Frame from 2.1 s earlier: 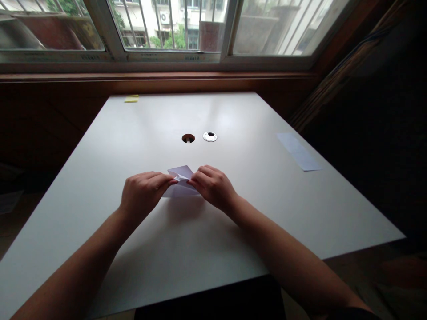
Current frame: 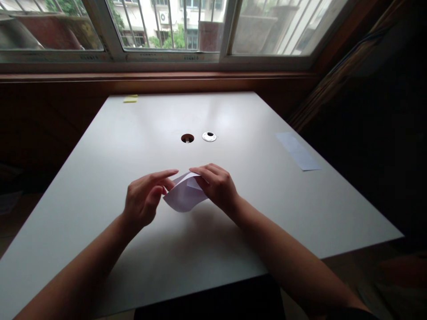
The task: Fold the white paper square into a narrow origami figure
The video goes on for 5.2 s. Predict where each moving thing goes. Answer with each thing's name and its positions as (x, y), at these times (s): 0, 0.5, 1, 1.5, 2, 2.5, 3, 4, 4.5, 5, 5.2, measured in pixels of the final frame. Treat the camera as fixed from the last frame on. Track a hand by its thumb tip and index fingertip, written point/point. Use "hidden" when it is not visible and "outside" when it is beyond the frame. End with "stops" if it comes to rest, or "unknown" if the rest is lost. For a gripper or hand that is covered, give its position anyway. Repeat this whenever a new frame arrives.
folded white origami paper: (185, 193) (186, 198) (190, 200) (191, 201) (190, 202) (184, 203) (176, 199) (176, 193) (172, 192) (176, 185) (176, 185)
left hand: (162, 186)/(177, 173) (181, 184)/(187, 177) (182, 186)/(183, 183) (182, 188)/(188, 181) (182, 187)/(188, 181) (184, 185)/(185, 177) (180, 179)/(178, 173) (173, 174)/(171, 171) (174, 175)/(173, 171) (170, 174)/(170, 167) (169, 175)/(170, 170)
right hand: (197, 176)/(190, 172) (195, 183)/(191, 179) (196, 184)/(196, 181) (194, 184)/(196, 182) (194, 185)/(194, 182) (192, 187)/(190, 185) (197, 186)/(184, 182) (192, 181)/(186, 178) (187, 190)/(182, 174) (192, 183)/(188, 178) (193, 181)/(189, 178)

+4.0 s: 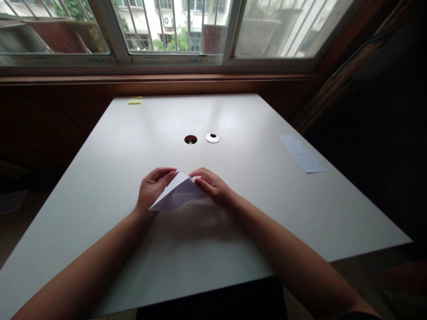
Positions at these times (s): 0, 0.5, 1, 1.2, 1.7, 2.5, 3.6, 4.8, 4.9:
folded white origami paper: (179, 193) (175, 193) (179, 185) (179, 185) (183, 196) (180, 200) (185, 190) (191, 180) (191, 180)
left hand: (177, 174)/(174, 172) (177, 175)/(176, 172) (173, 174)/(173, 167) (173, 175)/(174, 171) (171, 173)/(177, 174) (180, 184)/(183, 187) (178, 185)/(180, 178) (174, 196)/(178, 188) (176, 198)/(177, 192)
right hand: (195, 182)/(189, 179) (191, 191)/(185, 175) (195, 184)/(191, 179) (196, 182)/(192, 179) (197, 184)/(195, 186) (196, 185)/(197, 185) (201, 176)/(202, 178) (208, 169)/(206, 166) (208, 168)/(205, 167)

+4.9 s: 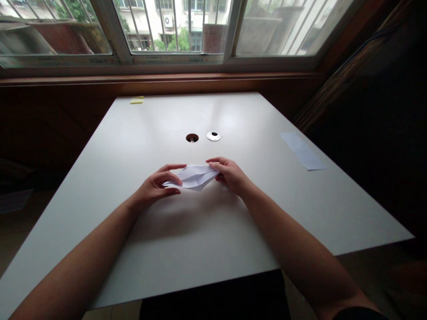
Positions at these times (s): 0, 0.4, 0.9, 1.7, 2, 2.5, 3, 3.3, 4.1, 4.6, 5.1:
folded white origami paper: (193, 176) (193, 173) (196, 174) (191, 180) (191, 181) (189, 179) (192, 187) (192, 180) (188, 181) (184, 173) (183, 174)
left hand: (179, 192)/(180, 187) (172, 175)/(173, 178) (178, 185)/(177, 186) (181, 188)/(183, 188) (180, 185)/(180, 187) (180, 184)/(183, 172) (183, 189)/(194, 185) (178, 184)/(188, 177) (180, 181)/(186, 173) (182, 181)/(180, 174) (184, 179)/(183, 180)
right hand: (210, 164)/(207, 164) (210, 165)/(208, 164) (212, 164)/(210, 163) (196, 188)/(198, 187) (197, 185)/(199, 186) (196, 184)/(199, 184) (197, 183)/(199, 186) (197, 187)/(194, 174) (197, 182)/(191, 178) (196, 180)/(191, 177) (194, 179)/(189, 174)

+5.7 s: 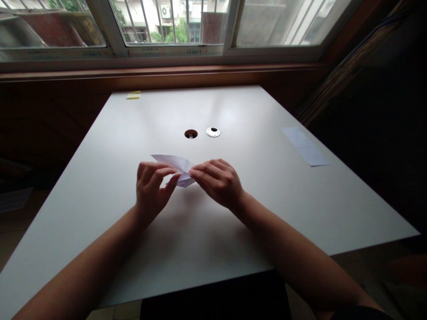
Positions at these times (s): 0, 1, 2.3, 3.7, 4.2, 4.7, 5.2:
folded white origami paper: (180, 171) (190, 173) (192, 170) (198, 174) (195, 174) (196, 176) (194, 183)
left hand: (178, 177)/(176, 174) (182, 180)/(179, 174) (183, 186)/(187, 185) (185, 182)/(184, 172) (183, 175)/(180, 174) (180, 176)/(183, 179) (187, 182)/(190, 178)
right hand: (196, 179)/(188, 176) (199, 183)/(196, 155) (199, 185)/(199, 178) (195, 181)/(193, 177) (200, 175)/(196, 172) (207, 168)/(201, 160) (200, 177)/(189, 171)

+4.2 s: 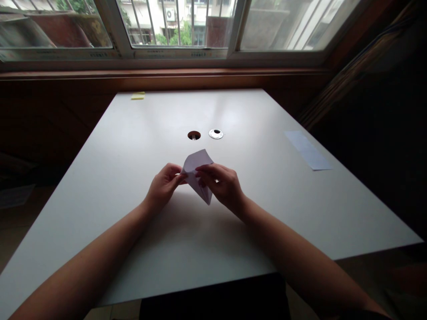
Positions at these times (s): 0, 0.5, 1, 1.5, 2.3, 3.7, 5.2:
folded white origami paper: (197, 174) (198, 177) (196, 183) (191, 178) (194, 186) (192, 174) (195, 181)
left hand: (185, 175)/(182, 174) (183, 176)/(185, 179) (189, 182)/(192, 178) (189, 183)/(184, 181) (185, 187)/(184, 189) (178, 173)/(176, 163) (176, 173)/(175, 167)
right hand: (202, 175)/(198, 172) (209, 168)/(204, 161) (202, 177)/(192, 171) (195, 188)/(198, 189) (203, 194)/(203, 192) (202, 181)/(199, 165) (207, 181)/(204, 182)

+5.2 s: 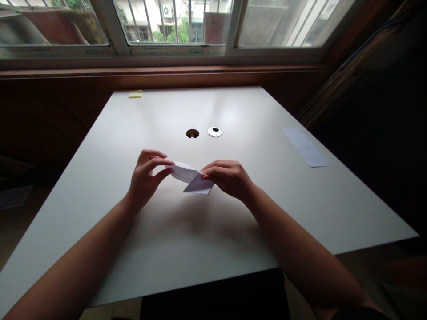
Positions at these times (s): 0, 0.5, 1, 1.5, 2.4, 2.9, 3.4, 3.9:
left hand: (174, 170)/(173, 165) (185, 182)/(187, 171) (172, 176)/(170, 176) (172, 173)/(173, 175) (174, 172)/(166, 154) (180, 187)/(190, 185) (178, 189)/(188, 185) (176, 190)/(184, 184)
right hand: (205, 178)/(202, 180) (202, 185)/(197, 186) (209, 178)/(200, 177) (206, 180)/(202, 181) (208, 176)/(201, 176) (205, 181)/(196, 182) (202, 186)/(193, 186) (201, 189)/(195, 181)

